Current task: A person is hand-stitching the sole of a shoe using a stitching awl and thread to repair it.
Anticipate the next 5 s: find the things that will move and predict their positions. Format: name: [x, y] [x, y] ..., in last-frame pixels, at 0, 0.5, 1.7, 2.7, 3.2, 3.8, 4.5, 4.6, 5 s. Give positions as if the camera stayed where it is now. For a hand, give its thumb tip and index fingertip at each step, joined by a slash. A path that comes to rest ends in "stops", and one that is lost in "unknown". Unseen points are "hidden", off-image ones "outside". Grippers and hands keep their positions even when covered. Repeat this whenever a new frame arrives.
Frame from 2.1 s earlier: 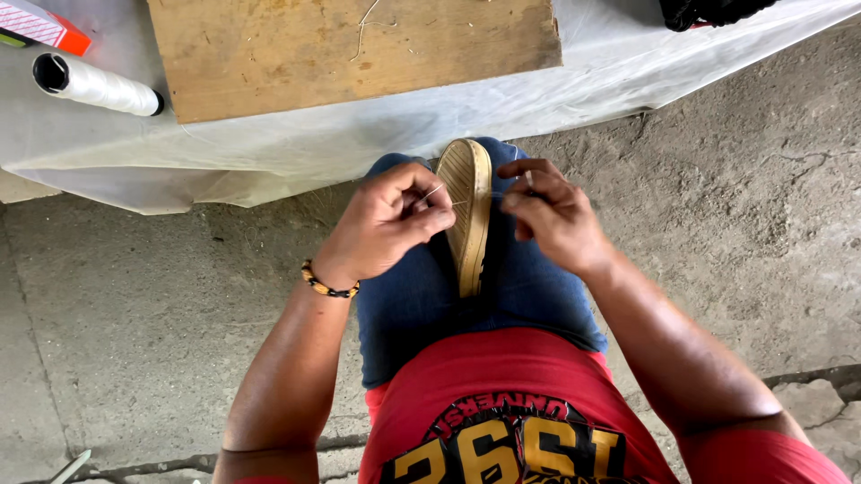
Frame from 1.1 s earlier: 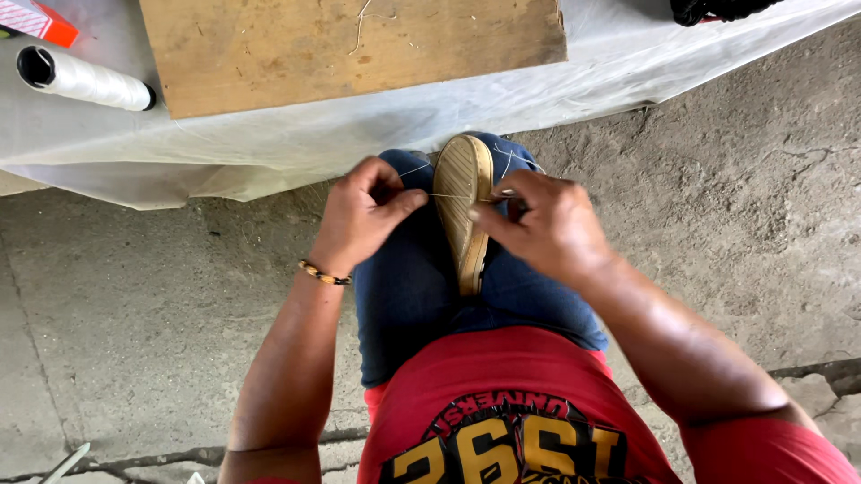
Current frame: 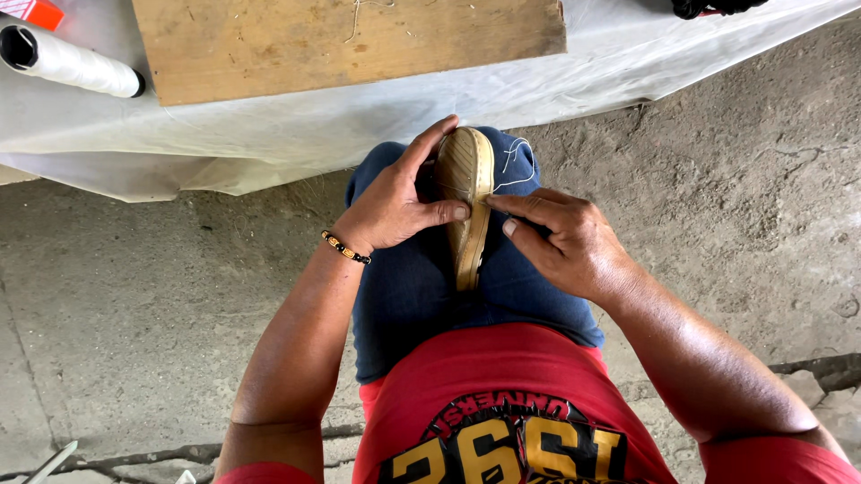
dark-handled stitching awl: [525, 221] [514, 207] [515, 206] [517, 203] [522, 209] [519, 215] [549, 199] [520, 203] [506, 200]
white stitching thread: [513, 177] [513, 177] [460, 195] [509, 164] [514, 173] [516, 177] [506, 187] [499, 192] [426, 180]
left hand: [476, 211]/[458, 114] [482, 210]/[460, 116] [444, 205]/[442, 187] [461, 207]/[468, 188] [486, 229]/[484, 145] [498, 232]/[503, 140] [478, 218]/[477, 140] [468, 208]/[467, 137] [363, 167]/[364, 127]
right hand: [507, 218]/[489, 195] [509, 203]/[496, 198] [503, 213]/[501, 196] [495, 203]/[526, 202] [492, 217]/[520, 205] [514, 215]/[509, 221] [518, 206]/[521, 198] [474, 229]/[500, 198] [467, 214]/[498, 198]

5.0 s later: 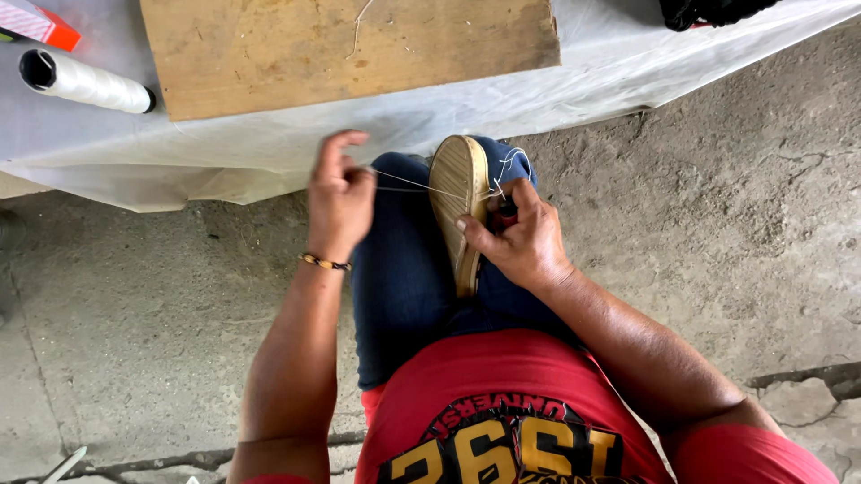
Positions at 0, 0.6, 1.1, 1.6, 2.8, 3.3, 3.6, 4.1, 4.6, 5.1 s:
tan-soled shoe: [461, 212] [467, 214] [467, 214] [467, 214] [465, 218] [467, 232] [466, 224] [466, 214] stops
dark-handled stitching awl: [506, 206] [529, 207] [535, 213] [684, 205] [496, 211] [491, 191] [497, 189] [505, 176] [505, 178] [501, 184]
white stitching thread: [428, 187] [431, 194] [479, 205] [515, 180] [497, 183] [429, 156] [434, 143] [487, 165] [458, 173] [447, 168]
left hand: [366, 174]/[367, 136] [372, 175]/[366, 146] [451, 210]/[453, 186] [446, 208]/[433, 213] [491, 187]/[448, 136] [476, 147]/[440, 134] [486, 144]/[444, 121] [450, 153]/[440, 139] [452, 179]/[434, 181] [419, 166]/[394, 190]
right hand: [467, 220]/[498, 204] [515, 206]/[510, 193] [517, 216]/[511, 199] [694, 181]/[690, 107] [456, 229]/[482, 202] [459, 202]/[484, 196] [464, 201]/[492, 195] [463, 189]/[494, 176] [460, 189]/[497, 182] [467, 185]/[499, 189]

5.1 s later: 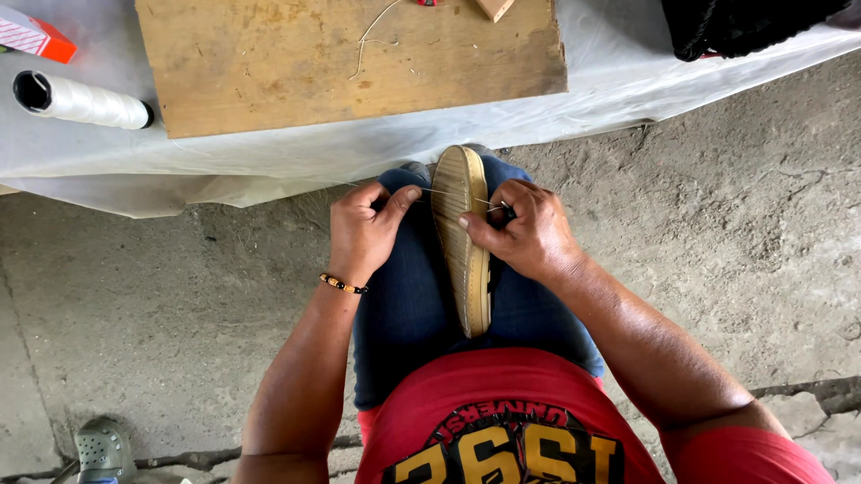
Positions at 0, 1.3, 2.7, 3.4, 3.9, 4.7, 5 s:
dark-handled stitching awl: [500, 214] [543, 214] [526, 221] [517, 212] [519, 207] [513, 206] [508, 206]
white stitching thread: [447, 194] [507, 189] [507, 189] [507, 189] [507, 189] [507, 189] [461, 204]
left hand: [418, 191]/[392, 213] [478, 217]/[455, 128] [480, 223]/[471, 138] [486, 219]/[469, 140] [487, 222]/[470, 143] [482, 221]/[467, 146] [447, 214]/[446, 211]
right hand: [466, 214]/[498, 218] [545, 213]/[522, 192] [507, 219]/[489, 200] [510, 211]/[495, 212] [509, 211]/[496, 205] [499, 209]/[497, 199] [496, 207]/[512, 204]

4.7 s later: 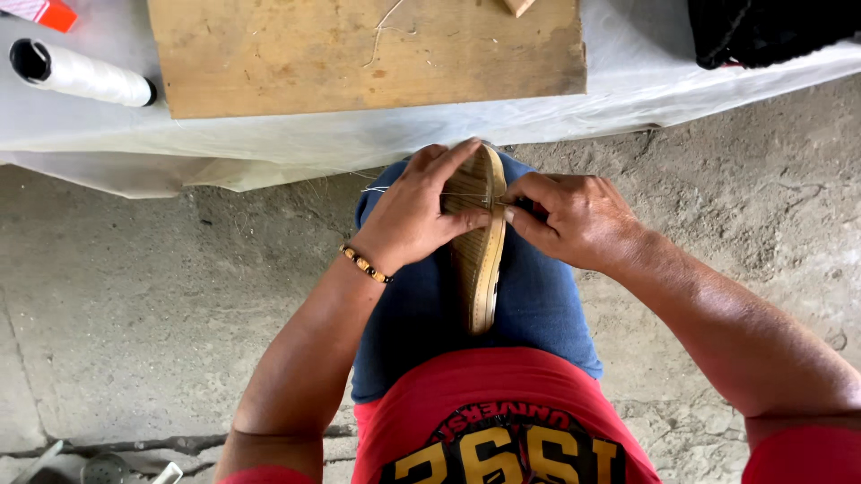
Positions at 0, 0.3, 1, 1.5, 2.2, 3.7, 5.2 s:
dark-handled stitching awl: [526, 206] [520, 205] [515, 206] [538, 206] [581, 217] [531, 208] [542, 207]
white stitching thread: [455, 195] [473, 201] [407, 184] [516, 190] [526, 200] [492, 198] [496, 202]
left hand: [493, 219]/[483, 142] [459, 210]/[458, 207] [477, 220]/[488, 188] [482, 209]/[490, 184] [499, 236]/[498, 160] [474, 206]/[479, 186] [466, 208]/[471, 190]
right hand: [511, 208]/[510, 198] [509, 206]/[524, 203] [500, 205]/[512, 203] [503, 209]/[548, 211] [573, 203]/[573, 203] [517, 207]/[511, 190] [514, 206]/[510, 207]

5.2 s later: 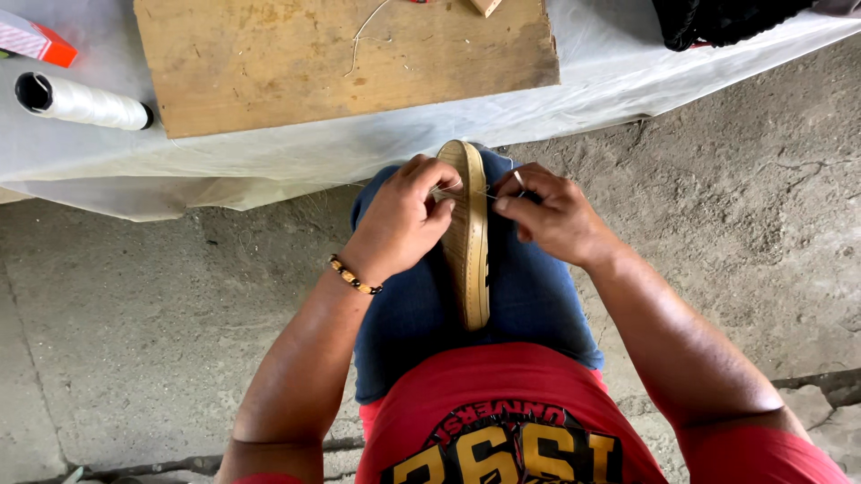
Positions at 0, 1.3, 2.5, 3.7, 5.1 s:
dark-handled stitching awl: [527, 196] [497, 202] [524, 216] [512, 210] [508, 205]
white stitching thread: [482, 195] [434, 187] [495, 182] stops
left hand: [453, 203]/[456, 185] [403, 173]/[384, 188] [478, 219]/[463, 127] [486, 220]/[468, 132] [496, 243]/[478, 134]
right hand: [499, 197]/[497, 199] [470, 205]/[495, 206] [506, 217]/[492, 196] [502, 208]/[493, 203] [488, 210]/[510, 201]

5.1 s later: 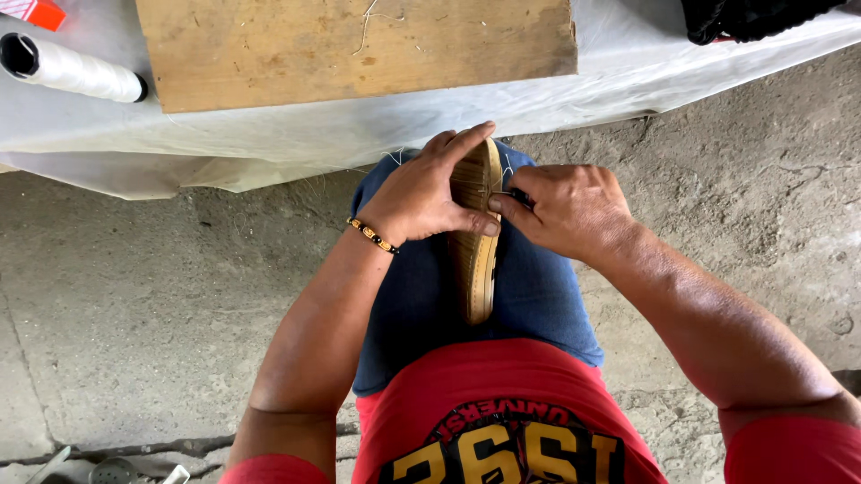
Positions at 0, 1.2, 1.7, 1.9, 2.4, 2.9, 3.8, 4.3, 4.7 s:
dark-handled stitching awl: [517, 198] [530, 208] [523, 199] [523, 197] [523, 192] [509, 195] [539, 196] [516, 201] [585, 205]
white stitching thread: [507, 167] [507, 167] [507, 167] [507, 167] [462, 185] [472, 193] [480, 189] [471, 193] [529, 191]
left hand: [503, 236]/[488, 122] [490, 212]/[483, 127] [489, 216]/[481, 136] [488, 215]/[481, 135] [451, 205]/[445, 161] [464, 197]/[467, 185] [475, 199]/[482, 178] [498, 226]/[497, 148] [489, 222]/[491, 148]
right hand: [496, 202]/[518, 193] [517, 202]/[501, 193] [511, 200]/[504, 194] [511, 202]/[501, 194] [509, 200]/[506, 182] [498, 193]/[508, 191] [498, 205]/[545, 203] [506, 198]/[503, 198] [591, 188]/[581, 185]

